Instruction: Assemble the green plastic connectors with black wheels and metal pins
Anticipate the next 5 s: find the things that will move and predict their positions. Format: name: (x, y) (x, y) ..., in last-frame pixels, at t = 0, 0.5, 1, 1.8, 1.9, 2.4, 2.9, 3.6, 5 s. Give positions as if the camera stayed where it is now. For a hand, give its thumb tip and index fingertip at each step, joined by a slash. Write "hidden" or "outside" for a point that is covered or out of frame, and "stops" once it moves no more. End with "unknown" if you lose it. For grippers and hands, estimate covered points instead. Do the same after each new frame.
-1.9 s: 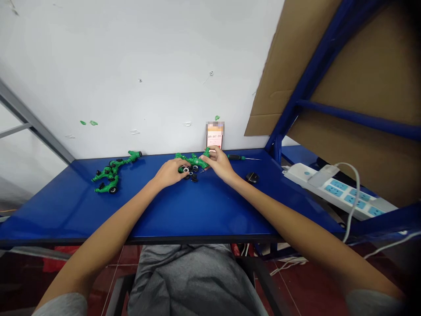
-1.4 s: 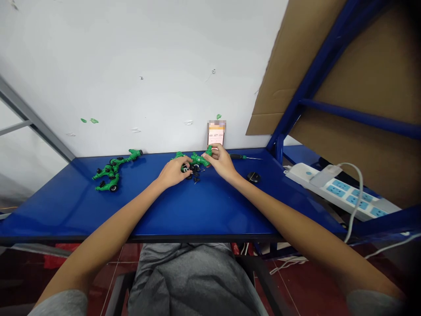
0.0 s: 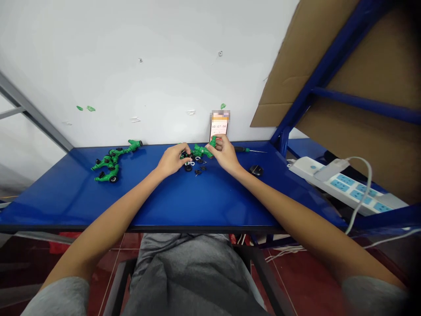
green plastic connector with black wheel: (209, 147) (205, 153) (198, 152) (198, 152) (198, 152) hidden hidden hidden hidden
green plastic connector with black wheel: (134, 146) (134, 146) (134, 146) (140, 138) (153, 131) (194, 157) (207, 146) (204, 146) (204, 151)
small thin screwdriver: hidden hidden hidden hidden (140, 136) (176, 157) (174, 150) (180, 150) (178, 145)
left hand: (191, 160)/(188, 156) (191, 160)/(190, 153) (165, 139)/(168, 139) (143, 143)/(140, 145) (152, 137)/(151, 143) (189, 150)/(186, 164) (183, 155)/(185, 153) (186, 143)/(184, 153) (190, 149)/(188, 149)
right hand: (205, 146)/(211, 139) (201, 152)/(206, 144) (201, 156)/(202, 150) (206, 151)/(202, 147) (204, 152)/(201, 147) (196, 154)/(195, 152) (205, 145)/(209, 143) (203, 150)/(201, 145) (198, 147)/(199, 151)

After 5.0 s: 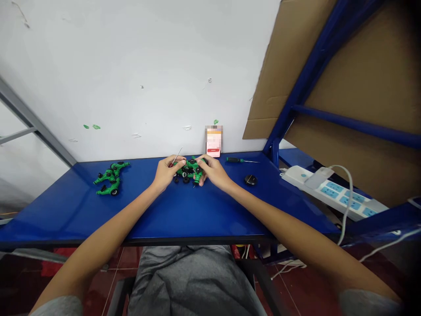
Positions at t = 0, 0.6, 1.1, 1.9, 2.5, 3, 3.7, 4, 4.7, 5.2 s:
green plastic connector with black wheel: (199, 163) (200, 162) (207, 158) (205, 160) (206, 157) (207, 157) (204, 158) (204, 156) (203, 159) (201, 161)
small thin screwdriver: (176, 158) (174, 158) (181, 183) (184, 185) (179, 166) (183, 162) (184, 164) stops
left hand: (187, 161)/(185, 161) (183, 160)/(182, 164) (181, 194)/(180, 191) (181, 192)/(186, 191) (182, 167)/(182, 168) (182, 163)/(183, 166) (182, 165)/(183, 167) (183, 165)/(184, 164) (184, 166)/(184, 170) (184, 165)/(181, 173)
right hand: (194, 160)/(196, 163) (196, 161)/(197, 161) (201, 156)/(202, 157) (199, 158)/(200, 158) (200, 156)/(202, 157) (201, 155)/(204, 157) (199, 159)/(204, 158) (200, 160)/(205, 157) (199, 161)/(204, 159) (197, 165)/(200, 160)

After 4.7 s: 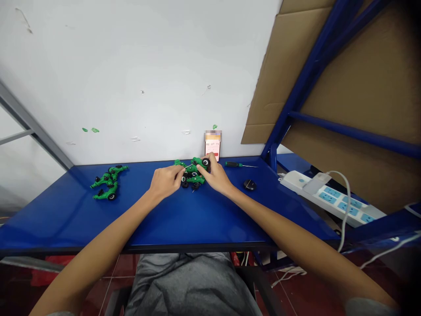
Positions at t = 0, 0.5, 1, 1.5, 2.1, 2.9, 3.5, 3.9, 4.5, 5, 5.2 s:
small thin screwdriver: (184, 169) (182, 170) (179, 165) (181, 165) (180, 165) (179, 161) (178, 161) (179, 163) stops
left hand: (182, 170)/(183, 174) (183, 170)/(180, 177) (174, 169)/(175, 166) (179, 169)/(179, 168) (181, 162)/(176, 168) (178, 162)/(175, 164) (177, 162)/(173, 164) (177, 161)/(173, 171) (179, 163)/(174, 169) (180, 165)/(175, 167) (179, 162)/(176, 171)

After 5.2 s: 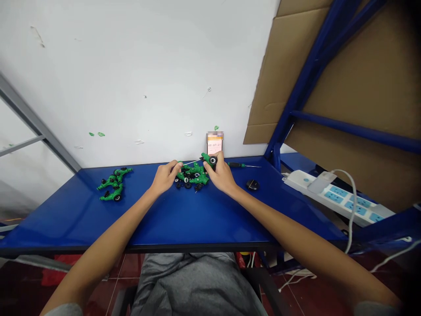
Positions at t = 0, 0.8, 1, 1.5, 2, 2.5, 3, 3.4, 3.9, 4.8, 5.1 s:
green plastic connector with black wheel: (209, 160) (209, 159) (208, 159) (206, 161) (203, 164) (201, 165) (200, 166) stops
small thin screwdriver: (183, 165) (183, 165) (183, 166) (185, 169) (183, 171) (183, 173) stops
left hand: (181, 164)/(178, 173) (183, 166)/(178, 172) (182, 164)/(180, 173) (185, 168)/(183, 180) (189, 173)/(182, 174) (188, 172)/(184, 176) (188, 171)/(185, 181) (190, 175)/(184, 178) (190, 175)/(185, 175) (188, 174)/(188, 181) (190, 174)/(187, 178)
right hand: (204, 163)/(210, 160) (204, 163)/(210, 160) (204, 163)/(209, 160) (203, 165)/(207, 160) (200, 169)/(203, 163) (199, 170)/(201, 165) (198, 171)/(200, 165) (198, 172)/(200, 166) stops

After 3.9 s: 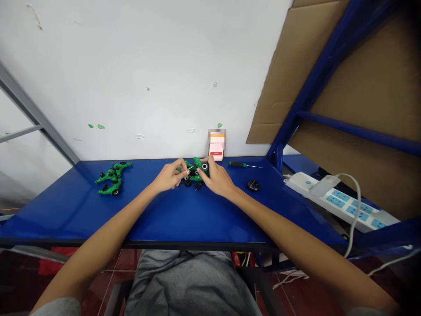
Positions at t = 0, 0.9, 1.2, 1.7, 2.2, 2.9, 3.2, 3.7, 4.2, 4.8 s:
left hand: (191, 172)/(185, 172) (189, 171)/(188, 178) (191, 172)/(188, 175) (190, 171)/(189, 175) (190, 172)/(186, 178) (192, 174)/(189, 176) (187, 176)/(188, 178) (181, 164)/(190, 163) (189, 169)/(192, 168) (188, 172)/(193, 171)
right hand: (199, 170)/(201, 164) (198, 171)/(199, 165) (198, 171)/(199, 165) (197, 172)/(198, 167) (197, 173)/(198, 167) (196, 173)/(197, 168) (196, 173)/(198, 167) (204, 161)/(203, 160) (202, 163)/(200, 157) (198, 166)/(198, 160)

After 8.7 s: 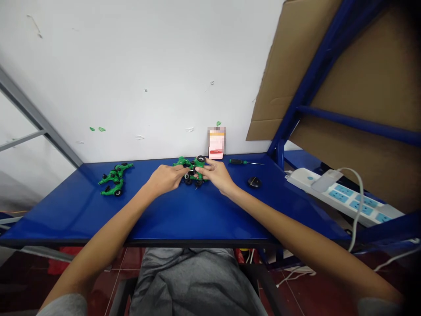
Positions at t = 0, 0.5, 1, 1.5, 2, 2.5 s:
green plastic connector with black wheel: (199, 162) (199, 161) (203, 158) (200, 160) (206, 155) (207, 153)
small thin screwdriver: (184, 172) (183, 171) (184, 169) (180, 167) (183, 163) (185, 164)
left hand: (182, 174)/(189, 173) (179, 176)/(183, 168) (184, 169)/(180, 167) (181, 160)/(176, 168) stops
right hand: (194, 168)/(194, 162) (195, 168)/(195, 157) (199, 163)/(199, 156) (197, 166)/(197, 155) (202, 160)/(203, 149) (204, 158)/(205, 147)

